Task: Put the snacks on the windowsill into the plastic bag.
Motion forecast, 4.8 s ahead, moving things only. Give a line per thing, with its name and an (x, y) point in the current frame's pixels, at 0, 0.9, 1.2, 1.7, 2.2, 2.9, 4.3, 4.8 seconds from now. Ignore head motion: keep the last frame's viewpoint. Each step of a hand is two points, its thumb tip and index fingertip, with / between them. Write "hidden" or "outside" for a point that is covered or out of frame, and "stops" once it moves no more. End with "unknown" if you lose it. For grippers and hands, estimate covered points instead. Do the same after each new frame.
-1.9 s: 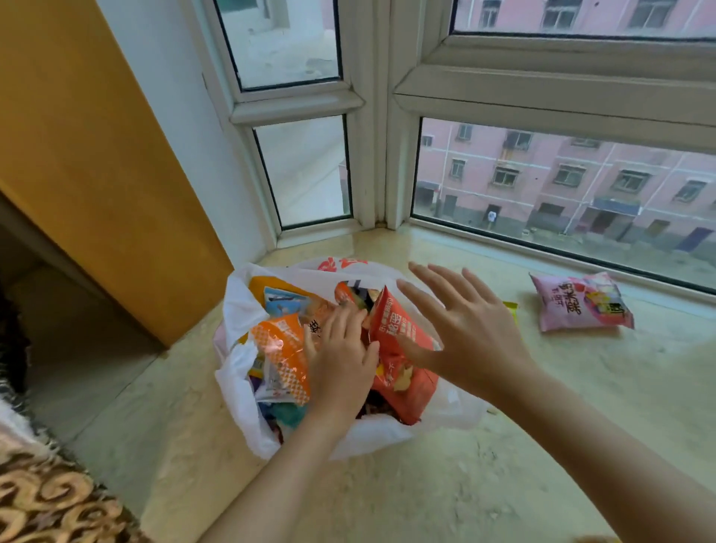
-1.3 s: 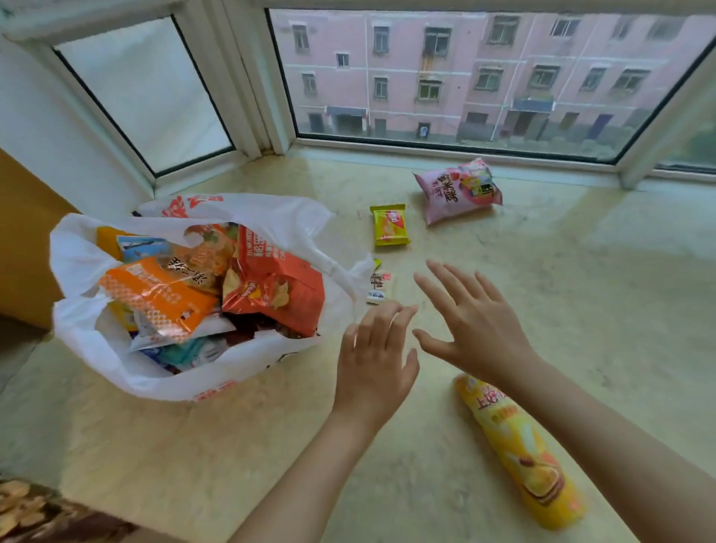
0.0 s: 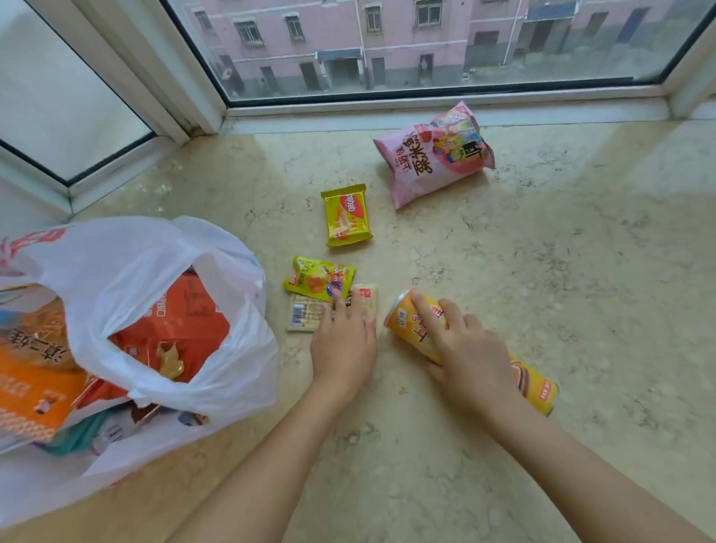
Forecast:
yellow chip can: (472, 354) (462, 349) (460, 356) (479, 400) outside hidden outside outside
small green and beige snack packets: (327, 293) (354, 322) (356, 331) (362, 356) (267, 503) outside outside (60, 377)
left hand: (366, 311)/(351, 280) (361, 323)/(346, 290) (361, 334)/(336, 291) (359, 352)/(351, 331) (280, 515)/(283, 458) outside outside (26, 417)/outside
right hand: (431, 373)/(423, 295) (416, 342)/(413, 297) (418, 366)/(412, 303) (432, 391)/(426, 326) outside/(394, 444) outside (51, 443)/outside (95, 387)/(53, 283)

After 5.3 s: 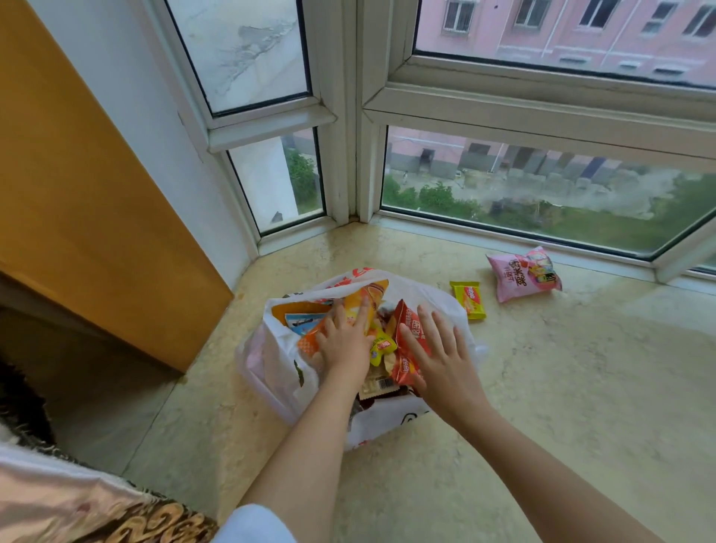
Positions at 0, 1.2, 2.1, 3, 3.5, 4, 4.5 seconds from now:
yellow chip can: (352, 313) (375, 342) stops
yellow wafer packet: (468, 300) (468, 300) (471, 292) (465, 289) (478, 342) (481, 402) (409, 401)
pink snack bag: (524, 274) (524, 274) (524, 275) (505, 286) (513, 345) (512, 387) (454, 418)
left hand: (374, 333)/(362, 292) (524, 346)/(501, 306) (486, 300)/(466, 278) (476, 302)/(461, 277) (493, 354)/(476, 328) (500, 405)/(472, 378) (420, 394)/(380, 375)
right hand: (411, 381)/(408, 326) (545, 384)/(553, 343) (507, 300)/(521, 274) (502, 305)/(504, 271) (516, 364)/(517, 323) (519, 404)/(521, 362) (460, 444)/(459, 391)

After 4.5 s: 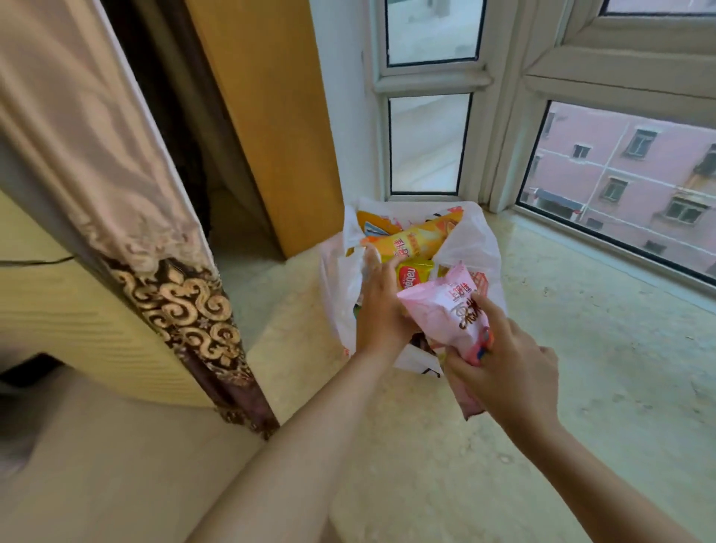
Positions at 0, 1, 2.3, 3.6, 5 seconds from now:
white plastic shopping bag: (414, 280) (414, 280) (426, 303) (412, 303) (460, 432)
yellow wafer packet: (413, 278) (388, 342) hidden (417, 377) (417, 377)
pink snack bag: (453, 325) (386, 251) (385, 324) (403, 330) (403, 330)
left hand: (432, 291)/(402, 252) (338, 361)/(347, 368) (339, 324)/(341, 309) (383, 288)/(401, 250) (434, 306)/(428, 222)
right hand: (446, 351)/(472, 298) (377, 261)/(411, 233) (364, 341)/(418, 299) (453, 332)/(429, 281) outside/(710, 298)

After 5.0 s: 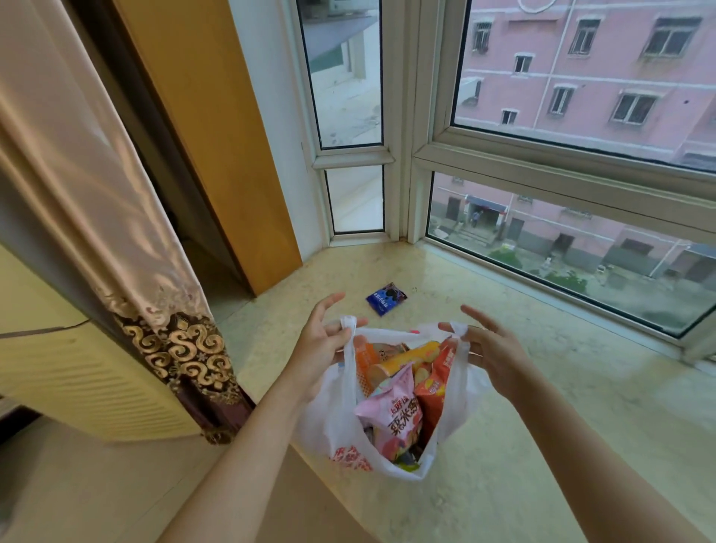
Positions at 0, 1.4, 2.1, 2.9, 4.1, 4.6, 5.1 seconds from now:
white plastic shopping bag: (392, 397) (404, 412) (404, 412) (404, 412) (393, 425) (391, 441) (396, 432)
small blue snack packet: (386, 299) (386, 299) (378, 280) (387, 290) (402, 500) (432, 512) (459, 459)
left hand: (351, 328)/(346, 295) (348, 311)/(338, 290) (380, 300)/(374, 278) (397, 309)/(389, 291) (411, 521)/(396, 467) (442, 497)/(415, 451) (376, 440)/(363, 460)
right hand: (461, 339)/(460, 309) (392, 314)/(392, 295) (382, 299)/(386, 285) (402, 320)/(408, 307) (435, 506)/(427, 440) (484, 467)/(473, 424) (478, 429)/(482, 403)

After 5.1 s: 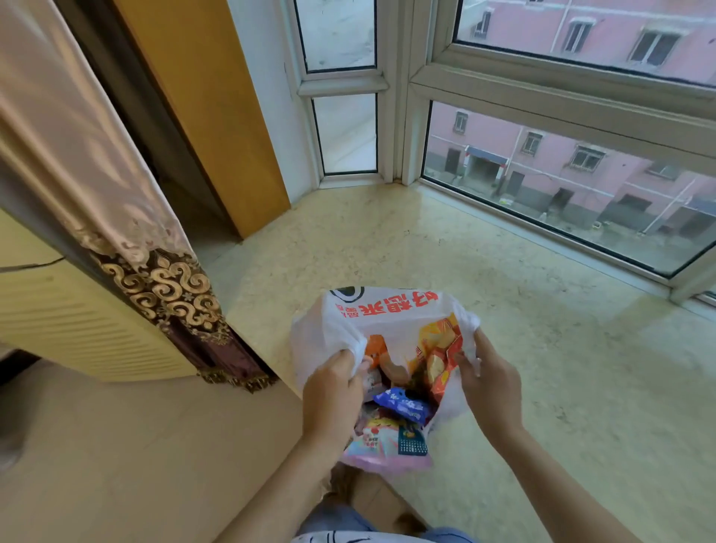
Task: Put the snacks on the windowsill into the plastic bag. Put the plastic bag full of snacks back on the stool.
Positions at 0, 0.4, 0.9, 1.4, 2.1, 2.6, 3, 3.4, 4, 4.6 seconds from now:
white plastic shopping bag: (383, 364) (399, 338) (398, 361) (365, 361) outside outside outside outside outside outside
left hand: (360, 366)/(346, 383) (385, 238)/(384, 249) (367, 284)/(374, 267) (304, 261)/(308, 243) outside unknown
right hand: (463, 356)/(469, 331) (481, 276)/(482, 250) (470, 287)/(473, 259) (427, 266)/(441, 220) (205, 459)/(169, 404) outside unknown

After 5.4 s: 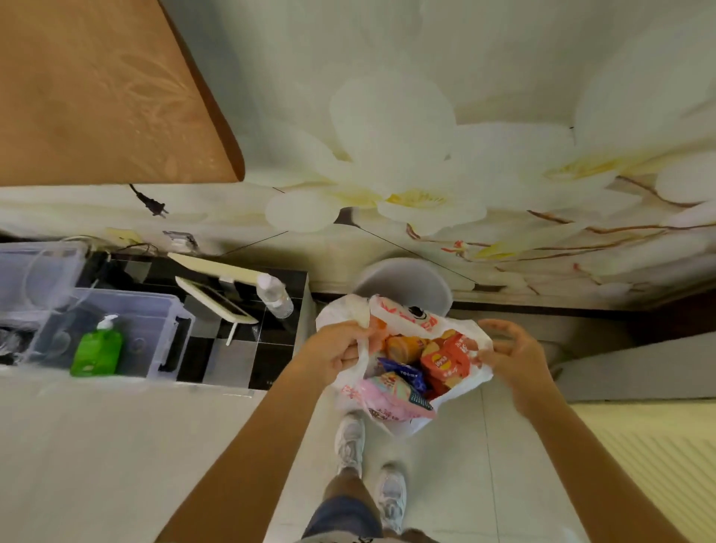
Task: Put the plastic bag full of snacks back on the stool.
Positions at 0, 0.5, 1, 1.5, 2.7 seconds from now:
white plastic shopping bag: (401, 360) (397, 328) (400, 339) (404, 346) (405, 339)
left hand: (376, 334)/(377, 331) (379, 303)/(375, 295) (369, 323)/(364, 324) (382, 339)/(363, 328) (387, 322)/(377, 315)
right hand: (476, 353)/(478, 327) (460, 320)/(463, 302) (452, 335)/(452, 322) (450, 342)/(453, 338) (440, 326)/(440, 322)

